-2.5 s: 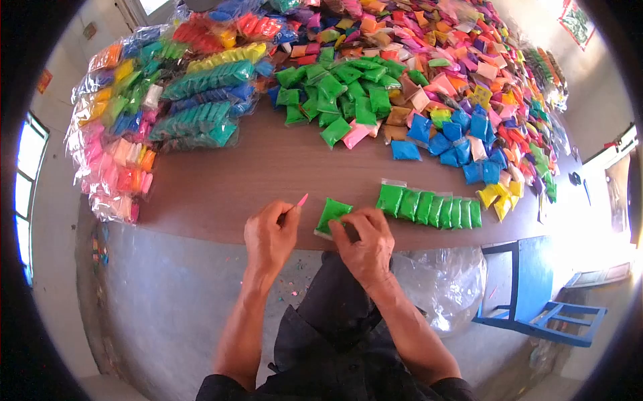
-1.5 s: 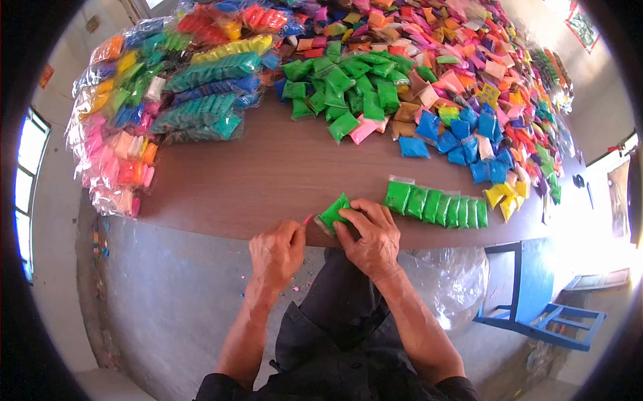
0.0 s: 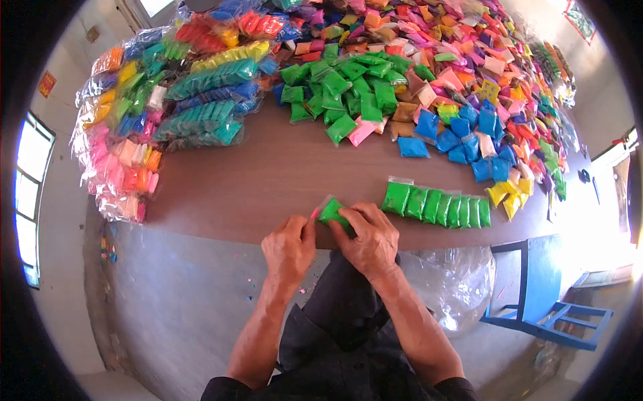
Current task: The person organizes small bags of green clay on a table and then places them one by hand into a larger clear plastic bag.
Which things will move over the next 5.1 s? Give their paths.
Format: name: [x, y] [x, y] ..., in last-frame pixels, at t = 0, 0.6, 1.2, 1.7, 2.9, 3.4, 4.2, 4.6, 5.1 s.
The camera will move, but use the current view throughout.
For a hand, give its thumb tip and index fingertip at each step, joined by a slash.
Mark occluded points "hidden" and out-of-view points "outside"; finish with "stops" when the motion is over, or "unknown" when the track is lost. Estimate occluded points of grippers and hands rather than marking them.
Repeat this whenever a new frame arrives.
small pink-tipped tool: [314, 215] [317, 217] hidden hidden hidden [305, 216] [284, 197] stops
small green clay bag: [335, 214] [336, 214] [337, 220] [341, 221] [335, 221] [338, 220] [373, 191] [380, 192] [381, 190]
left hand: [309, 222]/[304, 228] [310, 226]/[304, 233] [324, 213]/[320, 214] [331, 221]/[323, 226] [337, 228]/[331, 224] [303, 223]/[297, 232] [281, 204]/[278, 209] stops
right hand: [337, 224]/[345, 212] [338, 224]/[346, 214] [340, 229]/[349, 218] [339, 228]/[348, 216] [339, 243]/[341, 228] [347, 235]/[348, 223] [368, 200]/[380, 170] [377, 196]/[390, 181] [376, 218]/[376, 199]

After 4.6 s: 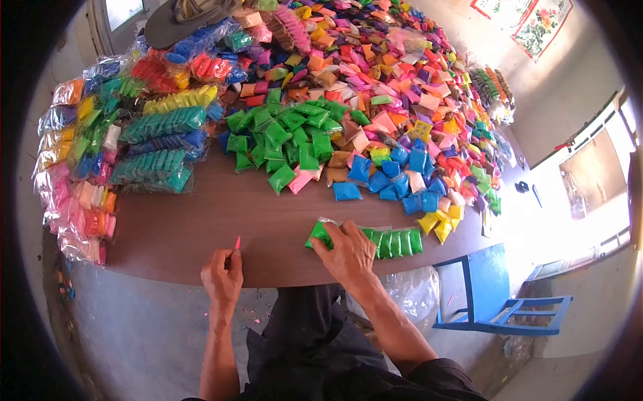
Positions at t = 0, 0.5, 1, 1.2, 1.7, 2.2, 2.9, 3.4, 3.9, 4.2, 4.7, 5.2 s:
small green clay bag: [281, 178] [281, 178] [281, 178] [281, 178] [281, 178] [281, 178] [281, 178] [281, 178] [281, 178] [281, 178] [281, 178] [258, 218]
right hand: [317, 240]/[327, 226] [318, 259]/[316, 244] [329, 256]/[322, 245] [330, 256]/[322, 243] [338, 268]/[344, 249] [358, 267]/[367, 251] [378, 267]/[389, 253] [395, 265]/[407, 251] [398, 264]/[409, 251] [385, 252]/[393, 238] [303, 202]/[302, 188] [267, 230]/[264, 215]

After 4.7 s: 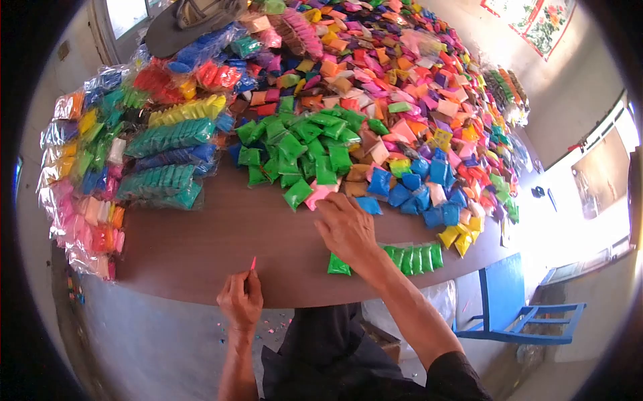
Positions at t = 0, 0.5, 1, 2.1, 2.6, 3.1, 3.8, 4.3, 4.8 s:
small pink-tipped tool: [253, 264] [247, 263] [238, 271] [244, 270] [260, 284] [271, 279] [272, 276] [267, 293] [270, 294]
small green clay bag: [297, 193] [274, 237] [268, 274] [265, 274] [275, 291] stops
left hand: [251, 272]/[249, 274] [245, 272]/[242, 275] [236, 280]/[236, 283] [240, 278]/[239, 279] [258, 289]/[255, 289] [262, 283]/[258, 285] [265, 278]/[260, 279] [260, 296]/[255, 298] [264, 298]/[261, 299]
right hand: [321, 221]/[320, 206] [283, 250]/[280, 234] [276, 306]/[267, 282] [270, 303]/[265, 273] [282, 311]/[271, 296] [282, 310]/[272, 295] [282, 313]/[274, 295] [281, 313]/[275, 297] [281, 318]/[277, 300]

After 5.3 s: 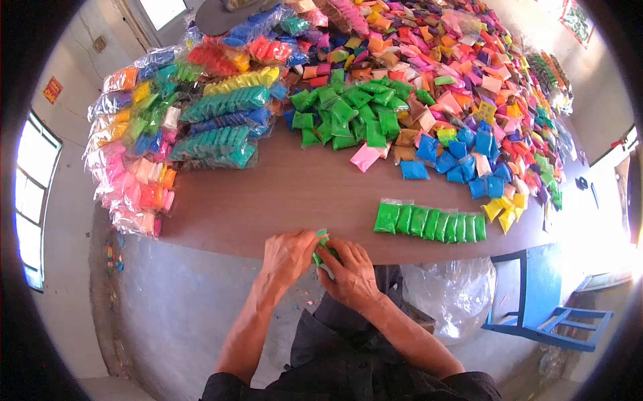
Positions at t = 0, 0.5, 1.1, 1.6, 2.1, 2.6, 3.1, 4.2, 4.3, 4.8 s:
small pink-tipped tool: [320, 238] [307, 237] [303, 235] [314, 248] [311, 249] [295, 243] [315, 243] [187, 259] [182, 272] [229, 249]
small green clay bag: [321, 248] [319, 246] [319, 248] [319, 247] [318, 246] [324, 247] [323, 245] [331, 238] [331, 238] [368, 237]
left hand: [320, 240]/[312, 242] [302, 240]/[298, 245] [298, 243]/[296, 244] [307, 252]/[304, 255] [303, 252]/[300, 254] [290, 250]/[287, 253] [310, 249]/[307, 252] [186, 263]/[184, 263] [180, 274]/[179, 276] [226, 255]/[224, 254]
right hand: [325, 269]/[322, 249] [324, 272]/[320, 252] [326, 267]/[325, 253] [325, 266]/[325, 251] [326, 266]/[326, 252] [335, 252]/[337, 239] [331, 263]/[332, 253] [341, 255]/[347, 242] [342, 253]/[348, 239] [375, 253]/[385, 231]

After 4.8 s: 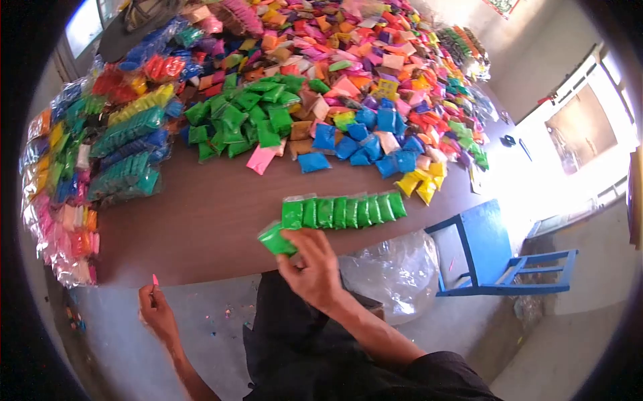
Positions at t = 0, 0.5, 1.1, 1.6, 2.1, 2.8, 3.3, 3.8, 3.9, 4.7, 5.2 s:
small pink-tipped tool: [155, 281] [163, 273] [164, 256] [168, 234] [169, 234] [168, 235] [166, 235] [168, 235] [171, 237] [225, 245] [217, 238]
small green clay bag: [276, 240] [399, 201] stops
small green clay bag: [267, 134] [267, 134] [267, 134] [267, 134] [272, 121] [240, 204] [224, 222] [231, 250] [230, 250] [231, 255] [229, 255]
small green clay bag: [280, 120] [280, 120] [280, 120] [280, 120] [266, 141] [242, 180] [197, 207] stops
left hand: [154, 288]/[152, 287] [159, 279]/[159, 281] [160, 262]/[161, 264] [166, 240]/[166, 242] [168, 244]/[166, 244] [168, 244]/[166, 244] [167, 243]/[164, 243] [167, 243]/[165, 243] [170, 246]/[168, 245] [222, 252]/[220, 253] [217, 244]/[214, 247]
right hand: [283, 255]/[286, 232] [405, 207]/[414, 196] [408, 194]/[410, 185] [284, 148]/[286, 131] [270, 131]/[277, 109] [239, 192]/[240, 170] [222, 206]/[219, 175] [236, 249]/[234, 239] [237, 256]/[235, 244] [243, 266]/[237, 256] [244, 267]/[239, 258]

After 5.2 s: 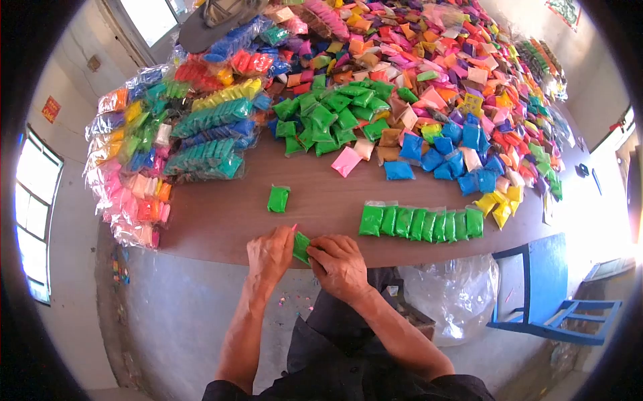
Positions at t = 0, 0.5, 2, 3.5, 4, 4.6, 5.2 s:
small pink-tipped tool: [293, 229] [303, 234] [280, 246] [279, 239] hidden hidden [296, 235]
left hand: [292, 235]/[289, 237] [300, 239]/[295, 240] [280, 248]/[278, 248] [280, 242]/[273, 243] [286, 251]/[282, 250] [280, 246]/[274, 245] [290, 239]/[287, 241]

